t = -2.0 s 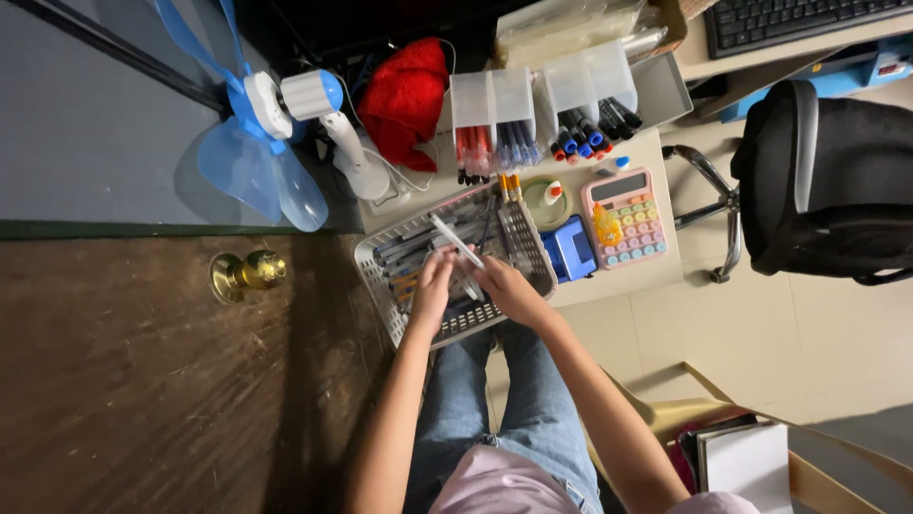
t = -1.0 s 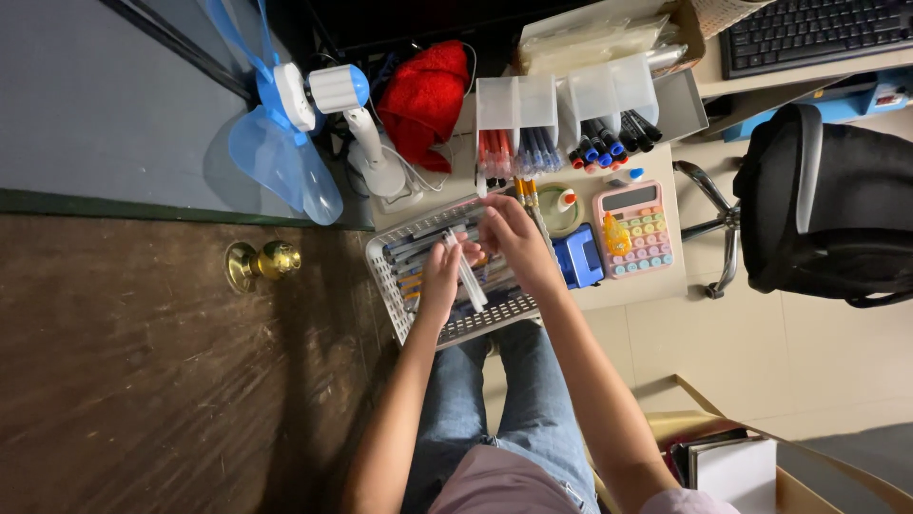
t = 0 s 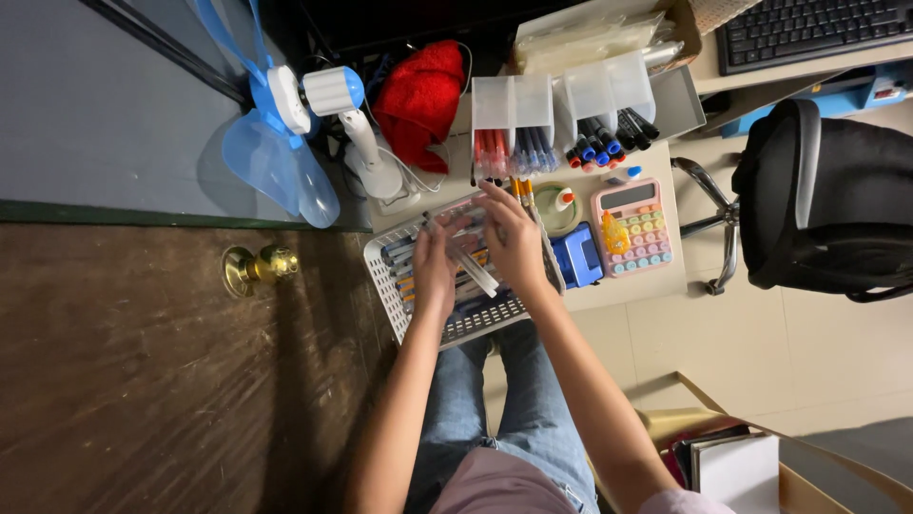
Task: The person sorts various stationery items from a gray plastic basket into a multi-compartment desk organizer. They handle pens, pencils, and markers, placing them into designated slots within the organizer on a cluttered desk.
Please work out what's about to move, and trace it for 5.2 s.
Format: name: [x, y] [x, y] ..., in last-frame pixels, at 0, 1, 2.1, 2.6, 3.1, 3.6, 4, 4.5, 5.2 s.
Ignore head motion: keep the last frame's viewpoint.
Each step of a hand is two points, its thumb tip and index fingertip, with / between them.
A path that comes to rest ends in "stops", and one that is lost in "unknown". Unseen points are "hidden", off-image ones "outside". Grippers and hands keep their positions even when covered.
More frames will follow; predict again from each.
small bunch of white pens: [462, 257] [481, 264] [466, 271] [465, 270] [465, 271] [463, 269] [467, 271] hidden hidden
left hand: [436, 226]/[448, 217] [490, 168]/[483, 159] [464, 169]/[458, 164] [476, 157]/[463, 157] [478, 168]/[460, 142] [480, 174]/[463, 151] [469, 201]/[462, 192] [459, 306]/[462, 279] [566, 237]/[571, 225]
right hand: [490, 218]/[476, 199] [494, 280]/[502, 277] [493, 284]/[491, 278] [494, 283]/[491, 278] [494, 284]/[493, 278] [496, 282]/[495, 277] [495, 283]/[494, 280] [492, 300]/[475, 275] [590, 257]/[588, 244]

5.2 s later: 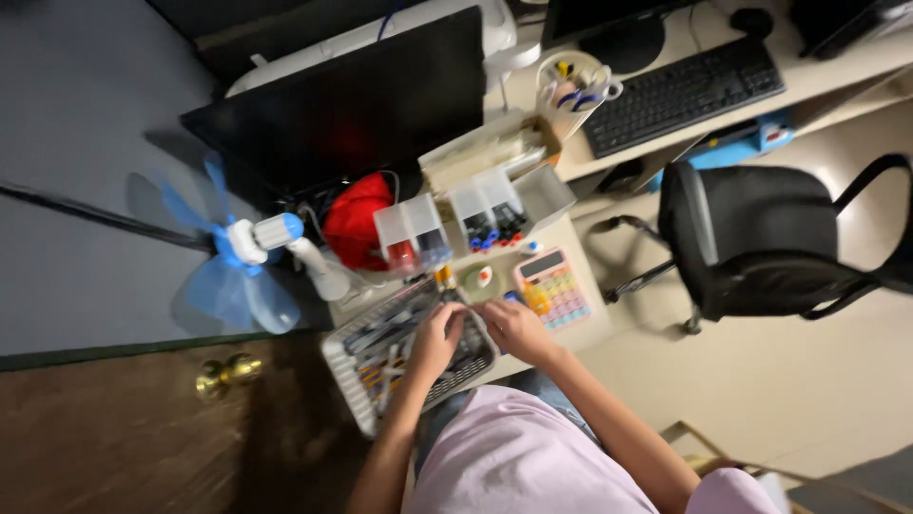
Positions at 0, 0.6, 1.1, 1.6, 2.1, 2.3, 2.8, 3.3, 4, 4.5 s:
gray rectangular holder: [544, 196] [544, 196] [550, 191] [545, 192] [524, 196] stops
left hand: [461, 317]/[463, 308] [496, 221]/[468, 201] [511, 237]/[501, 219] [509, 298]/[506, 290] [442, 360]/[422, 352] [451, 363]/[433, 348] [463, 332]/[464, 315] [532, 309]/[520, 284] [512, 302]/[501, 291] [407, 366]/[391, 352]
right hand: [488, 329]/[483, 320] [505, 207]/[507, 193] [564, 216]/[548, 199] [556, 227]/[540, 220] [513, 351]/[493, 346] [475, 359]/[459, 354] [490, 333]/[479, 317] [574, 295]/[573, 271] [550, 306]/[532, 286] [455, 325]/[446, 316]

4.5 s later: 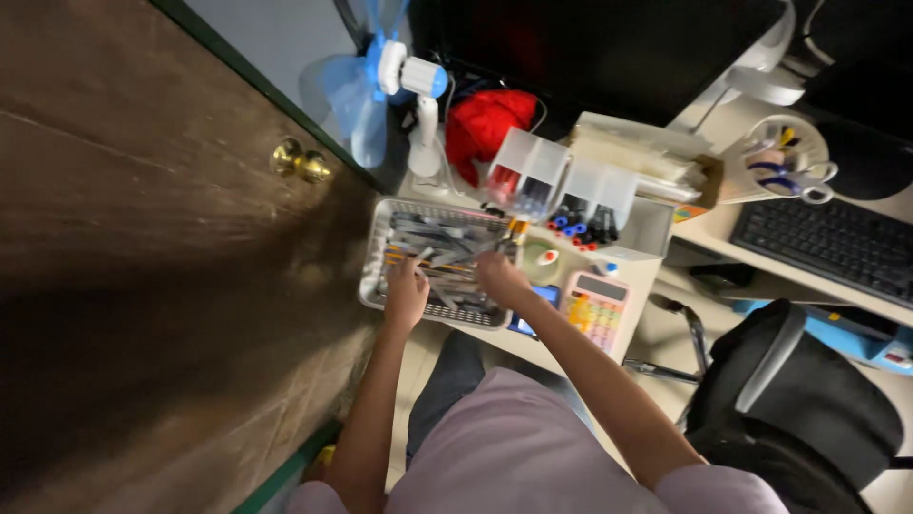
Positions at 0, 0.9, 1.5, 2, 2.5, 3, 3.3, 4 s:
bunch of dark pens with pale caps: hidden [425, 277] [430, 254] [436, 238] [436, 241] [438, 245] [426, 249] [469, 252]
left hand: [424, 278]/[422, 258] [434, 257]/[443, 260] [436, 245]/[447, 247] [438, 238]/[444, 233] [438, 239]/[440, 236] [439, 259]/[436, 245] [448, 240]/[449, 242] [451, 204]/[483, 225]
right hand: [484, 281]/[483, 268] [478, 288]/[479, 291] [434, 291]/[439, 288] [450, 288]/[452, 285] [454, 295]/[454, 292] [454, 291]/[454, 288] [455, 275]/[456, 269] [466, 290]/[459, 293]

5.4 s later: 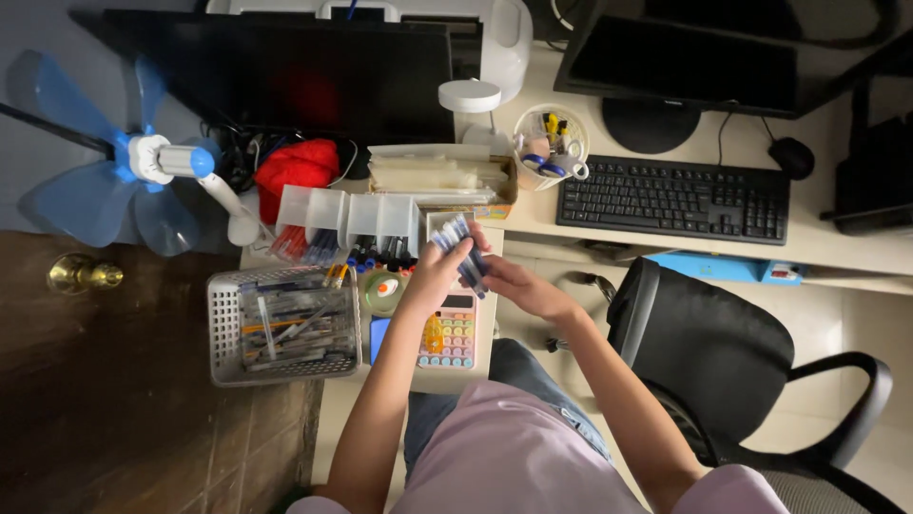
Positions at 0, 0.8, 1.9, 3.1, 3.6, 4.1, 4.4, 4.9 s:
bunch of dark pens with pale caps: [464, 253] [464, 242] [467, 229] [460, 230] [439, 236] stops
left hand: [469, 242]/[479, 231] [471, 239]/[468, 229] [473, 244]/[458, 218] [461, 252]/[452, 238] [392, 319]/[393, 304] [287, 338]/[278, 321] [281, 335]/[277, 326] [263, 321]/[256, 304]
right hand: [485, 281]/[471, 267] [472, 276]/[479, 230] [473, 280]/[483, 236] [476, 302]/[488, 259] [406, 345]/[409, 335] [315, 342]/[306, 334] [325, 306]/[317, 292] [285, 315]/[273, 296]

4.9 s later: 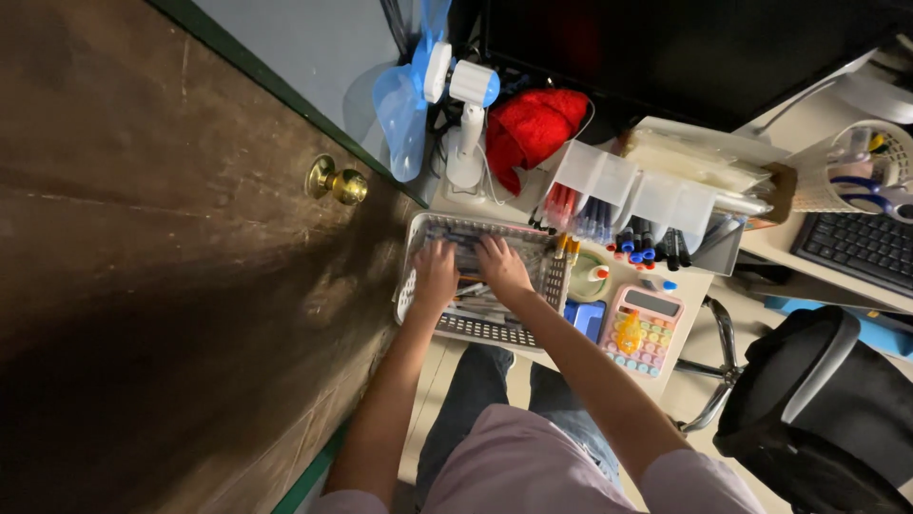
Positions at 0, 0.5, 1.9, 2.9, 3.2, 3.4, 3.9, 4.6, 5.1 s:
bunch of dark pens with pale caps: [465, 253] [463, 254] [507, 273] [727, 312] [733, 257] [751, 245] [717, 250] [696, 236] [724, 246]
left hand: [454, 265]/[454, 245] [456, 272]/[449, 238] [494, 298]/[502, 274] [712, 332]/[726, 321] [752, 269]/[764, 251] [782, 248]/[782, 236] [732, 262]/[730, 236] [700, 236]/[690, 223] [713, 265]/[721, 222]
right hand: [483, 267]/[478, 243] [479, 261]/[479, 241] [521, 251]/[493, 261] [731, 335]/[728, 300] [802, 294]/[827, 254] [821, 282]/[842, 245] [756, 279]/[760, 260] [717, 282]/[740, 254] [743, 270]/[745, 259]

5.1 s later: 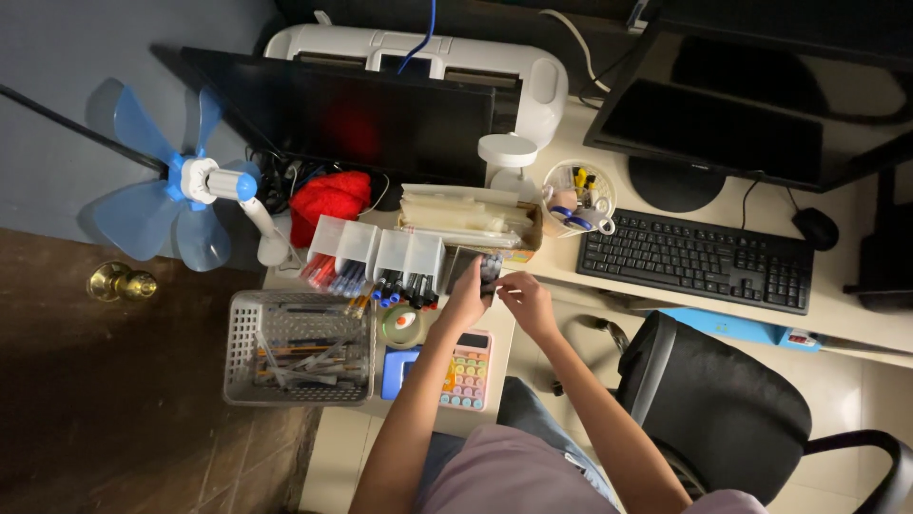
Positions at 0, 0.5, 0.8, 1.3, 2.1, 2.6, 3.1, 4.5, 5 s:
bunch of dark pens with pale caps: [489, 273] [490, 270] [491, 270] [490, 270] [491, 266] [485, 268] [482, 262] [470, 264] [461, 270]
left hand: [489, 291]/[481, 253] [484, 279]/[477, 256] [488, 278]/[479, 253] [487, 289]/[476, 258] [485, 267]/[478, 259] [477, 276]/[467, 251] [472, 297]/[472, 274] [479, 310]/[483, 293] [399, 363]/[404, 353]
right hand: [501, 291]/[499, 281] [505, 293]/[503, 279] [504, 294]/[505, 279] [498, 296]/[501, 280] [500, 281]/[503, 261] [498, 279]/[493, 264] [482, 293]/[474, 274] [494, 287]/[490, 253] [407, 361]/[399, 345]

